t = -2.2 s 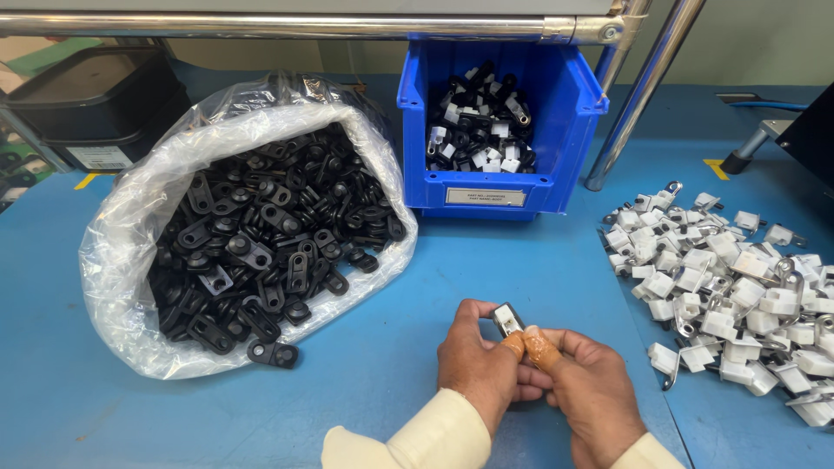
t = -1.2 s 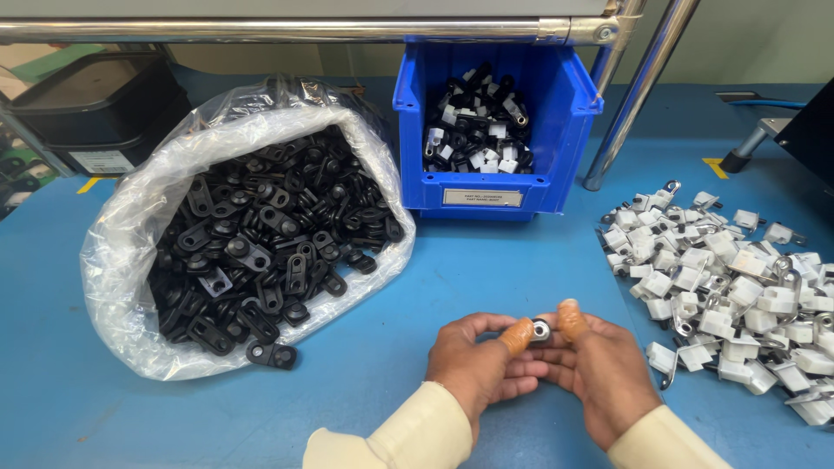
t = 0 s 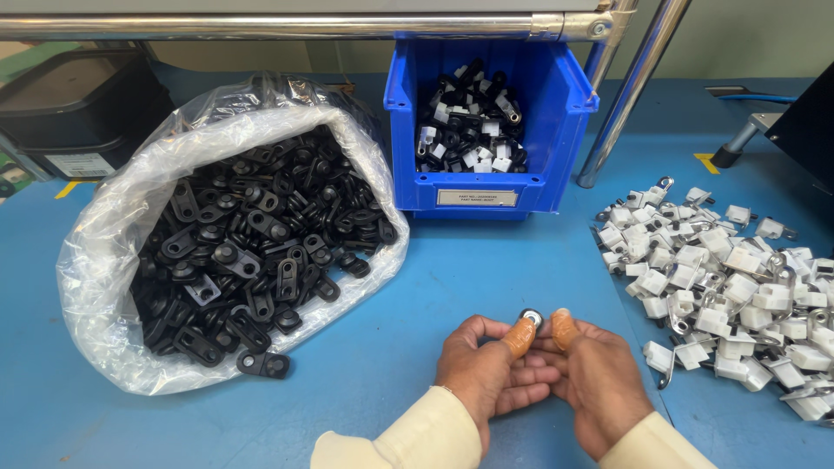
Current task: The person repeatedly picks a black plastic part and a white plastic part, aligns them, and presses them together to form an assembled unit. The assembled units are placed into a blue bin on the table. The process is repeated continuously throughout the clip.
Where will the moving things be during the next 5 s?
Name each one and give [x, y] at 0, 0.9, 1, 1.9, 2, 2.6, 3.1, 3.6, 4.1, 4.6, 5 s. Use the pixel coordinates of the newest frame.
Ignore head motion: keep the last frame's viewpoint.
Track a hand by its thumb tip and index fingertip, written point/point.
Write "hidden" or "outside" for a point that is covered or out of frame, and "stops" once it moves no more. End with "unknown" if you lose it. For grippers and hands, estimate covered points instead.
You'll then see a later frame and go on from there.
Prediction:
black and white assembled unit: [529, 322] [546, 351] [535, 347] [524, 336] [521, 335] [508, 383] hidden hidden hidden hidden hidden
white plastic part with metal tab: [658, 357] [658, 357] [658, 357] [658, 357] [658, 357] hidden hidden [693, 375] [568, 345] [557, 350] [557, 345]
left hand: [526, 329]/[518, 337] [539, 347]/[522, 353] [539, 344]/[523, 352] [533, 361]/[513, 326] [524, 351]/[518, 332] [435, 367]/[434, 362] [422, 375]/[426, 371] [327, 300]/[325, 288] [285, 281]/[297, 245] [269, 278]/[289, 253] [286, 280]/[274, 256]
right hand: [561, 315]/[541, 332] [539, 318]/[540, 342] [549, 310]/[541, 338] [552, 340]/[540, 332] [547, 339]/[534, 334] [509, 337]/[497, 344] [592, 317]/[592, 299] [675, 382]/[681, 352] [561, 357]/[571, 321] [553, 365]/[564, 334] [549, 358]/[562, 326]

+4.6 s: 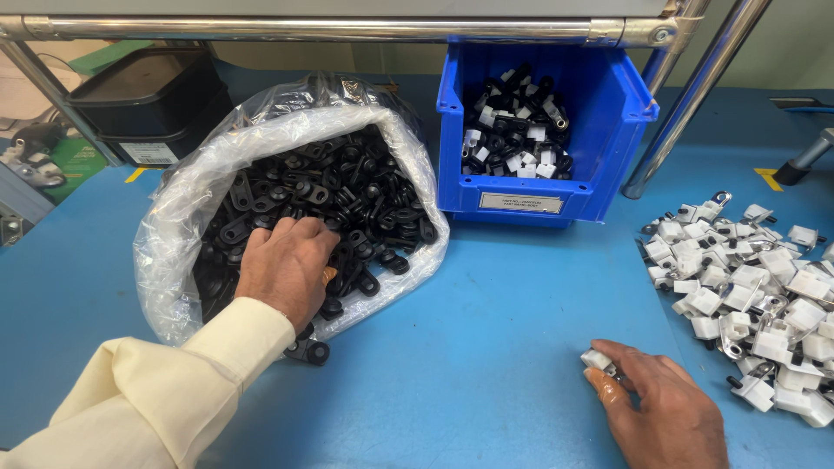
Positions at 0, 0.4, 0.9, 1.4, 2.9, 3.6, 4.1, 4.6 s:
white plastic part with metal tab: [597, 361] [597, 355] [595, 361] [596, 362] [559, 361] [539, 369] [540, 361] [533, 341]
black oblong plastic part: hidden hidden [415, 279] [497, 351] [545, 381] [525, 372] [521, 360] [518, 348]
left hand: [314, 268]/[334, 245] [330, 271]/[320, 247] [403, 268]/[401, 265] [488, 356]/[469, 358] [538, 382]/[516, 389] [522, 369]/[516, 380] [518, 360]/[509, 361] [510, 376]/[513, 368]
right hand: [591, 376]/[603, 345] [587, 369]/[602, 337] [592, 379]/[601, 346] [582, 366]/[599, 343] [553, 367]/[561, 349] [534, 381]/[537, 349] [525, 370]/[533, 338] [538, 346]/[527, 327]

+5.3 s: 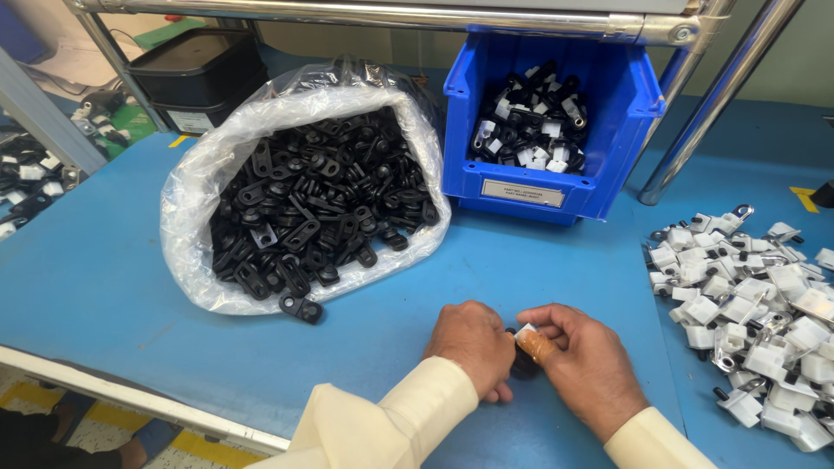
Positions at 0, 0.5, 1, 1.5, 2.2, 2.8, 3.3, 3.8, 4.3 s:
white plastic part with metal tab: [526, 335] [528, 338] [529, 347] [532, 339] [516, 340] [527, 348] [510, 337] [527, 329] [532, 356]
black oblong plastic part: [523, 361] [520, 356] [521, 352] [524, 354] [506, 341] [520, 351] [515, 337] [517, 332] [527, 357]
left hand: [507, 334]/[508, 361] [516, 357]/[514, 338] [526, 358]/[524, 339] [539, 351]/[521, 367] [515, 357]/[513, 364] [532, 369]/[525, 341] [521, 352]/[509, 325] [538, 343]/[519, 321] [531, 353]/[512, 320]
right hand: [525, 337]/[522, 322] [527, 338]/[522, 326] [527, 331]/[534, 346] [535, 327]/[537, 341] [533, 317]/[532, 335] [550, 347]/[548, 367] [535, 367]/[537, 345] [553, 339]/[543, 355] [549, 350]/[545, 364]

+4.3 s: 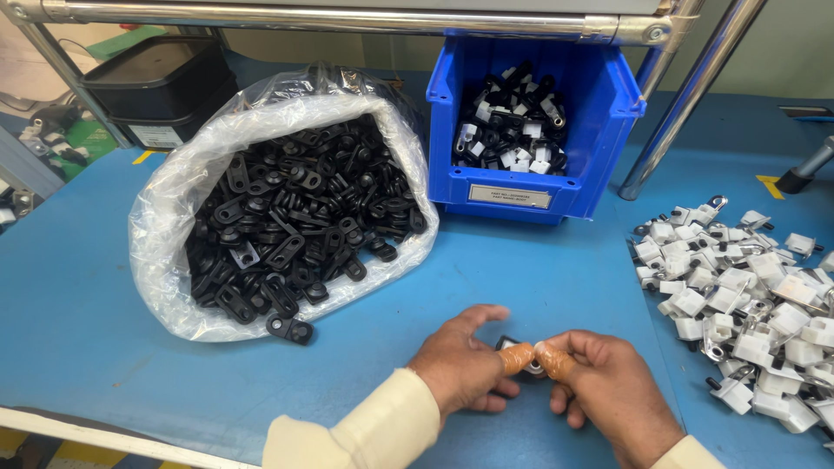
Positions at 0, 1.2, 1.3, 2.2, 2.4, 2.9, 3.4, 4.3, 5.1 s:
white plastic part with metal tab: [524, 356] [537, 326] [532, 323] [537, 334] [527, 344] [527, 349] [536, 344] stops
black oblong plastic part: [519, 357] [534, 334] [527, 325] [531, 335] [523, 341] [525, 346] [532, 343] [541, 337] [524, 346]
left hand: [523, 353]/[502, 320] [532, 318]/[532, 338] [535, 332]/[527, 340] [539, 335]/[525, 346] [542, 346]/[525, 352] [544, 352]/[520, 351] [545, 345]/[520, 351] [555, 349]/[539, 340] [549, 355]/[532, 335]
right hand: [539, 348]/[536, 362] [554, 323]/[539, 343] [547, 328]/[536, 346] [564, 315]/[549, 340] [547, 322]/[537, 344] [548, 324]/[540, 341] [560, 326]/[543, 331] [570, 351]/[560, 323] [562, 334]/[554, 342]

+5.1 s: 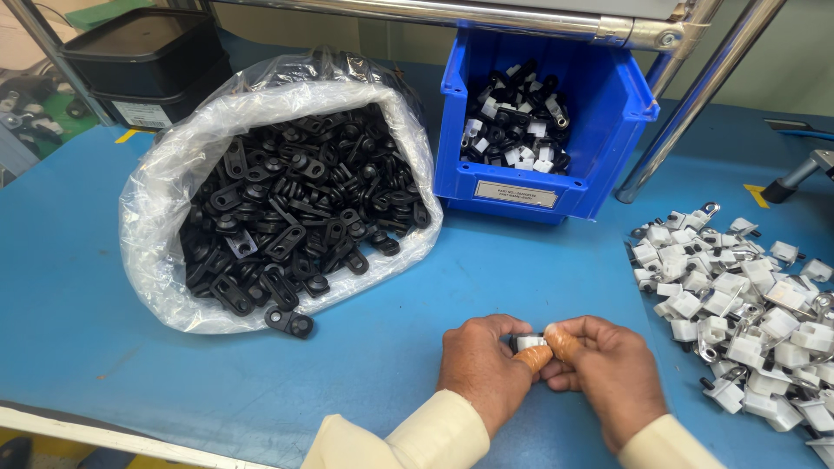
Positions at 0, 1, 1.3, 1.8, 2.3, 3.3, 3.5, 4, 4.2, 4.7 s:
white plastic part with metal tab: [530, 344] [519, 103] hidden hidden hidden hidden hidden hidden hidden hidden
white plastic part with metal tab: [726, 395] hidden hidden [701, 393] [587, 356] [597, 337] [592, 337] [559, 338] [556, 340] [543, 346]
black oblong plastic part: hidden hidden hidden hidden hidden [479, 334] [483, 345] [544, 357] [541, 360] [523, 350]
left hand: [544, 352]/[526, 333] [466, 369]/[470, 360] [424, 380]/[429, 370] [292, 301]/[300, 260] [338, 273]/[333, 248] [478, 332]/[470, 323] [479, 333]/[470, 331] [535, 343]/[521, 340] [526, 349]/[511, 363] [512, 341]/[512, 346]
right hand: [555, 332]/[546, 339] [580, 171]/[573, 161] [670, 372]/[669, 331] [707, 406]/[694, 367] [571, 366]/[580, 331] [591, 348]/[599, 323] [583, 341]/[595, 321] [555, 346]/[559, 330] [548, 348]/[554, 331] [537, 357]/[544, 339]

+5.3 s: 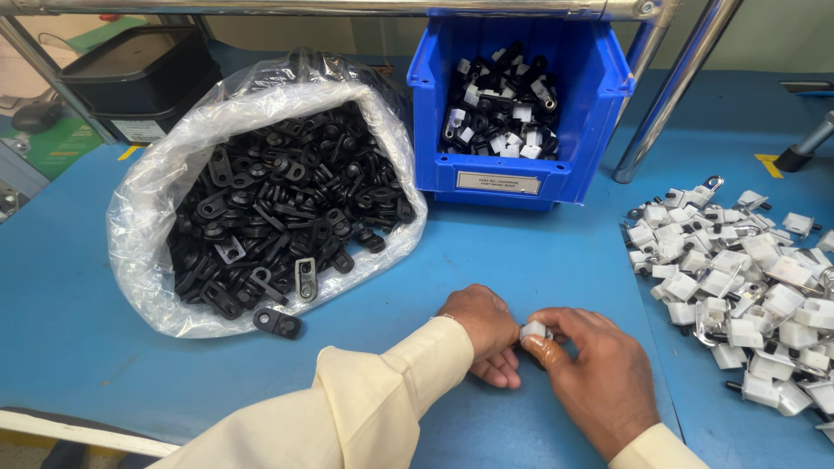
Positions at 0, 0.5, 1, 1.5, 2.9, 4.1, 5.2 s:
white plastic part with metal tab: [534, 332] [535, 330] [530, 325] [531, 322] [540, 335] [534, 320] [514, 339]
black oblong plastic part: [531, 349] [536, 358] [518, 331] [529, 350] [528, 334] [518, 330] [517, 349]
left hand: [514, 332]/[510, 327] [511, 342]/[500, 346] [528, 351]/[511, 356] [525, 342]/[510, 358] [534, 355]/[517, 360] [537, 361]/[516, 343] [523, 357]/[516, 323]
right hand: [527, 337]/[537, 319] [526, 339]/[531, 316] [538, 330]/[526, 313] [532, 324]/[525, 314] [539, 318]/[547, 328] [522, 318]/[536, 315] [536, 322]/[533, 346]

